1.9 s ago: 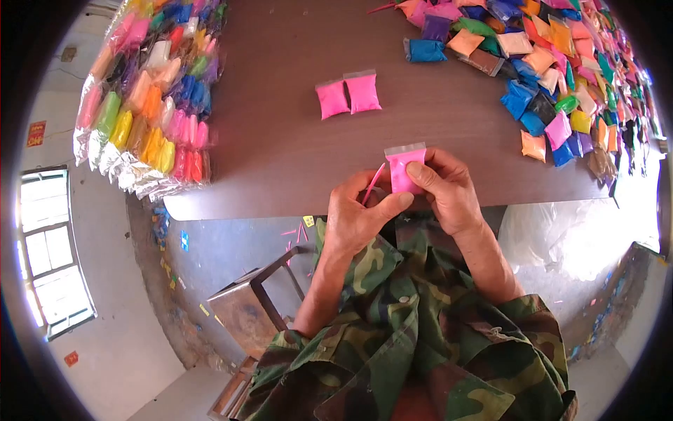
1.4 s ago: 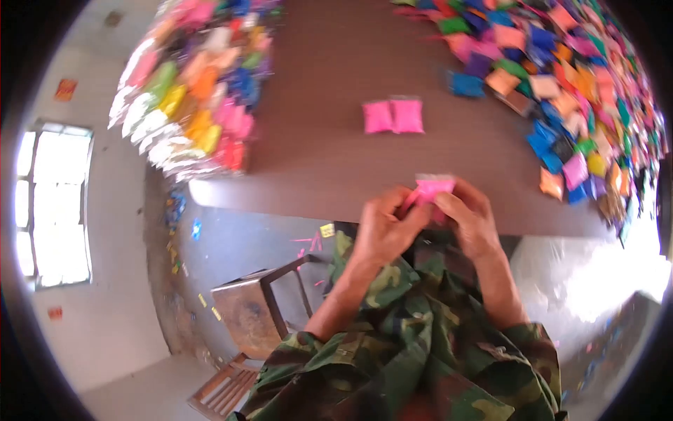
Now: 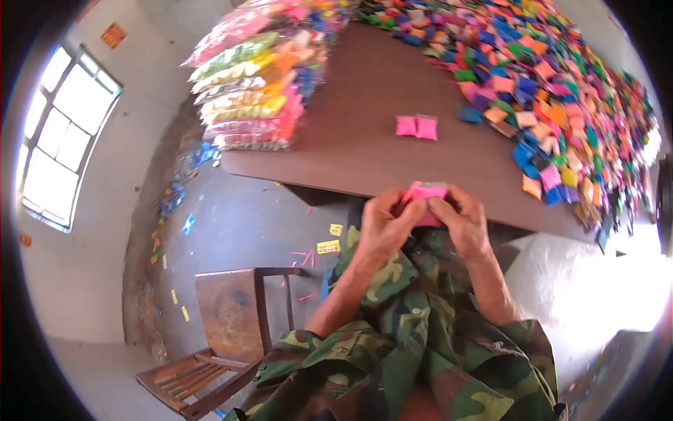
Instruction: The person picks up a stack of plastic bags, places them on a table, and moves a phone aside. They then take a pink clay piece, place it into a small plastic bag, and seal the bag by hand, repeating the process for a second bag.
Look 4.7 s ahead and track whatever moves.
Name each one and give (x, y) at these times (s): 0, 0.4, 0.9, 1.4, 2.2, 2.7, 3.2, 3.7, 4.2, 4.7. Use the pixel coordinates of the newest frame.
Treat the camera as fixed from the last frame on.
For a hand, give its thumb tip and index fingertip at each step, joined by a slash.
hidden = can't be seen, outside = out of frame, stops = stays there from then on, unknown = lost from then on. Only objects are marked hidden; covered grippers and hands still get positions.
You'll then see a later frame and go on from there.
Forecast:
small bag of pink clay: (428, 200) (431, 208) (405, 222) (411, 235) (430, 227) (449, 204) (453, 179) (448, 169) stops
thin pink plastic stick: (405, 198) (406, 207) (385, 215) (386, 224) (406, 221) (428, 209) (433, 187) (427, 172) (427, 171) (429, 163)
left hand: (419, 204)/(420, 199) (428, 209)/(425, 205) (404, 218)/(403, 217) (406, 228)/(406, 229) (424, 231)/(419, 227) (445, 215)/(441, 211) (446, 191)/(442, 188) (442, 173)/(438, 174) (439, 169)/(436, 170) (443, 166)/(437, 171)
right hand: (432, 199)/(426, 192) (436, 208)/(432, 203) (414, 225)/(406, 216) (417, 236)/(413, 228) (442, 235)/(432, 226) (459, 209)/(450, 204) (459, 184)/(453, 183) (450, 172)/(445, 171) stops

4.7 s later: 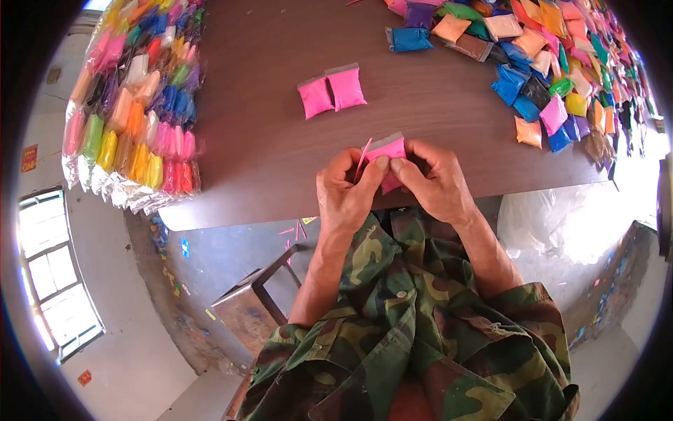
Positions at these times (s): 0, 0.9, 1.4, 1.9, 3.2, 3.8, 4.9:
small bag of pink clay: (388, 161) (386, 156) (392, 162) (390, 165) (410, 151) (409, 149) (418, 162)
thin pink plastic stick: (362, 159) (352, 154) (360, 155) (359, 158) (326, 147) stops
left hand: (383, 158)/(377, 165) (375, 150)/(370, 152) (385, 155)/(377, 156) (388, 165)/(377, 161) (333, 148)/(324, 143) stops
right hand: (394, 164)/(387, 161) (398, 164)/(390, 154) (402, 169)/(396, 158) (400, 172)/(395, 162) (427, 168)/(429, 147) (415, 192)/(409, 160) (410, 205)/(413, 155)

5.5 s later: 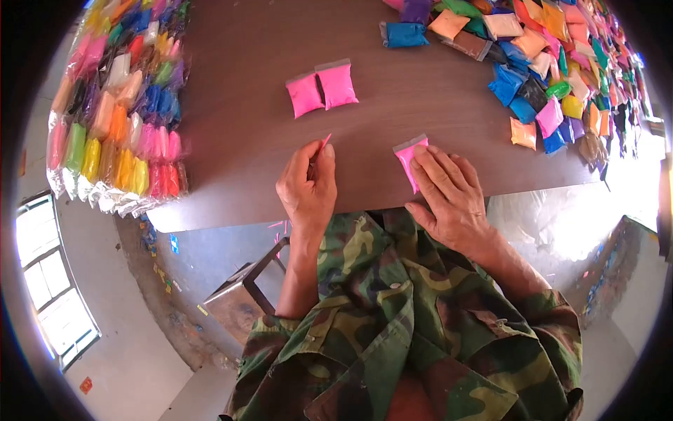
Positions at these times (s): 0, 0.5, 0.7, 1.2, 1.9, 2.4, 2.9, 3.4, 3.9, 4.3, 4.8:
thin pink plastic stick: (323, 145) (365, 157) (392, 161) (401, 141) (424, 132) (394, 141) (397, 158) (398, 179) (373, 164) (373, 165) (380, 176)
left hand: (328, 147)/(321, 142) (365, 164)/(362, 154) (388, 165)/(387, 159) (392, 146)/(393, 143) (412, 134)/(410, 132) (388, 147)/(387, 144) (391, 163)/(388, 161) (388, 181)/(386, 178) (369, 175)/(367, 173) (370, 175)/(365, 177) (374, 185)/(369, 186)
right hand: (415, 207)/(416, 163) (423, 195)/(418, 168) (422, 192)/(418, 168) (425, 188)/(420, 163) (426, 194)/(420, 170) (426, 188)/(424, 175) (422, 192)/(424, 177) (416, 191)/(422, 177) (420, 183)/(420, 175) (416, 182)/(419, 172) (411, 181)/(419, 170)

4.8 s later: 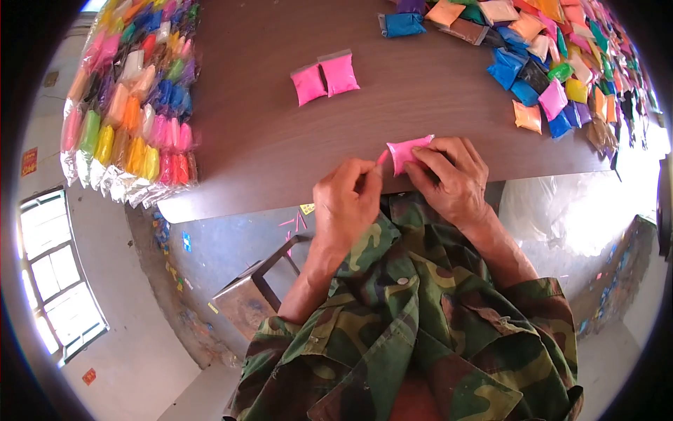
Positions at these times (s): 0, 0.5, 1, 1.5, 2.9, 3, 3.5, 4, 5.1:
small bag of pink clay: (411, 154) (410, 155) (410, 152) (409, 154) (416, 141) (417, 145) (416, 143) (418, 145) (421, 150)
thin pink plastic stick: (382, 159) (387, 166) (393, 163) hidden (362, 134) (370, 136) hidden hidden (427, 123)
left hand: (376, 168)/(372, 170) (383, 174)/(378, 169) (382, 173)/(380, 170) (388, 171)/(383, 167) (357, 140)/(354, 139) (364, 144)/(360, 144) (393, 144)/(390, 140) (402, 129)/(401, 127) (419, 126)/(414, 126)
right hand: (414, 164)/(420, 151) (412, 161)/(421, 152) (410, 161)/(416, 155) (415, 171)/(418, 158) (433, 145)/(434, 136) (437, 142)/(438, 131) (421, 163)/(420, 150) stops

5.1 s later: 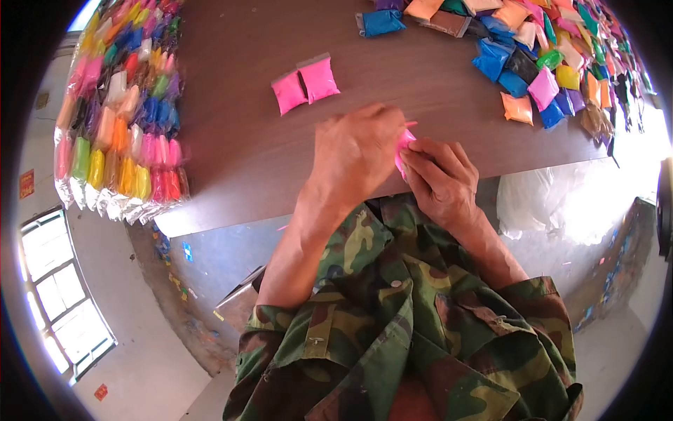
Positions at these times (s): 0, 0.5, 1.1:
thin pink plastic stick: (409, 124) (406, 129) (377, 129)
left hand: (401, 128)/(396, 128) (400, 138)/(394, 137) (370, 133)/(366, 133)

